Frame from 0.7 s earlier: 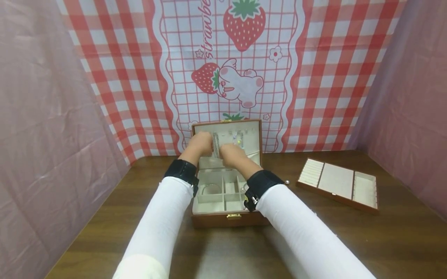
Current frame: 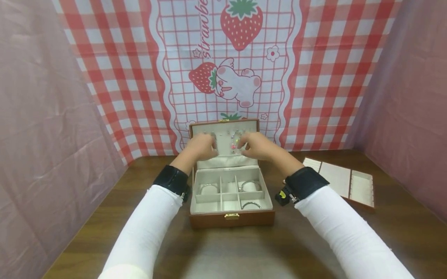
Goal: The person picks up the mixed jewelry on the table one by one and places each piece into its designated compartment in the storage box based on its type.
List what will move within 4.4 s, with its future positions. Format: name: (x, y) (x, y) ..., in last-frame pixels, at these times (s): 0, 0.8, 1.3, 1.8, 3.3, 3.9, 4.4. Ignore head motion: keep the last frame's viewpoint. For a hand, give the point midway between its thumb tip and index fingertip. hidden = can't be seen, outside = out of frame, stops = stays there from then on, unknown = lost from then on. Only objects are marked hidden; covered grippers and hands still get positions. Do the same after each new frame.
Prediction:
left hand: (220, 152) (228, 163) (240, 176) (260, 188) (288, 178) (290, 179) (309, 169)
right hand: (245, 150) (275, 168) (285, 177) (291, 182) (297, 196) (310, 184) (324, 179)

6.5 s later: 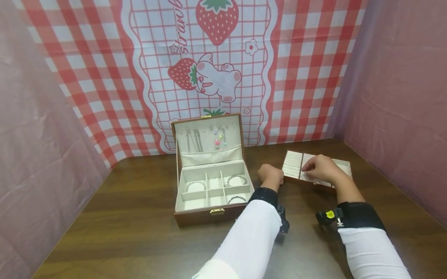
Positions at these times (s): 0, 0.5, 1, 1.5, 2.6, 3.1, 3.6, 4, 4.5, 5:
pearl earring: hidden hidden hidden hidden hidden hidden hidden hidden (284, 169) (298, 166)
right hand: (307, 173) (306, 175) (305, 174) (301, 168) (271, 169) (267, 174) (270, 176) (275, 171) (290, 170) (303, 167)

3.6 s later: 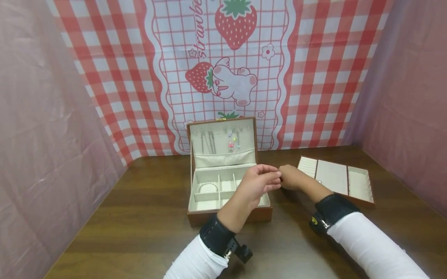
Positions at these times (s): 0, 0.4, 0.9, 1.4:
pearl earring: hidden hidden (299, 174) (314, 171)
left hand: (284, 172) (295, 170) (302, 174) (304, 173)
right hand: (283, 180) (289, 176) (305, 175) (319, 172)

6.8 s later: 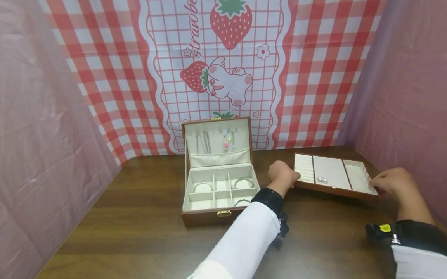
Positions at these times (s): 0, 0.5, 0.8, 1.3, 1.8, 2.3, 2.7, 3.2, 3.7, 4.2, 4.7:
cream-lined jewelry tray: (332, 175) (333, 167) (328, 165) (321, 162) (304, 160) (282, 161) (266, 163) (246, 165) (228, 173) (224, 182) (223, 185)
left hand: (296, 177) (295, 169) (290, 170) (284, 167) (266, 166) (245, 169) (230, 172) (211, 176) (196, 187) (193, 196) (192, 199)

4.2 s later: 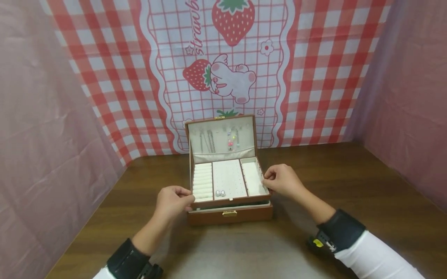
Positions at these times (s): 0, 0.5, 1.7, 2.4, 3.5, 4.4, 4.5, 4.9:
cream-lined jewelry tray: (228, 181) (228, 185) (227, 190) (219, 190) stops
brown jewelry box lid: (221, 139) (221, 139) (221, 139) (221, 139) (222, 141) (220, 143) (220, 144) (221, 149)
left hand: (198, 196) (196, 199) (197, 204) (191, 179) (192, 127) (187, 130) (186, 131) (184, 141)
right hand: (267, 180) (267, 183) (266, 187) (265, 173) (259, 121) (261, 122) (262, 125) (265, 134)

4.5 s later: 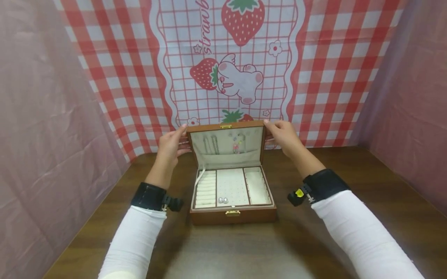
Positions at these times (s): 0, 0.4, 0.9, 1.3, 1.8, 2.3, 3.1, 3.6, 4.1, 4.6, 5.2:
brown jewelry box lid: (226, 144) (227, 148) (228, 154) (229, 162) (231, 171) (231, 177) (232, 181) stops
left hand: (192, 130) (190, 140) (191, 152) (193, 163) (194, 179) (196, 193) (198, 202) (229, 201) (235, 198) stops
right hand: (268, 126) (271, 135) (274, 148) (276, 160) (275, 174) (275, 187) (277, 195) (249, 200) (240, 198) (240, 199) (241, 202)

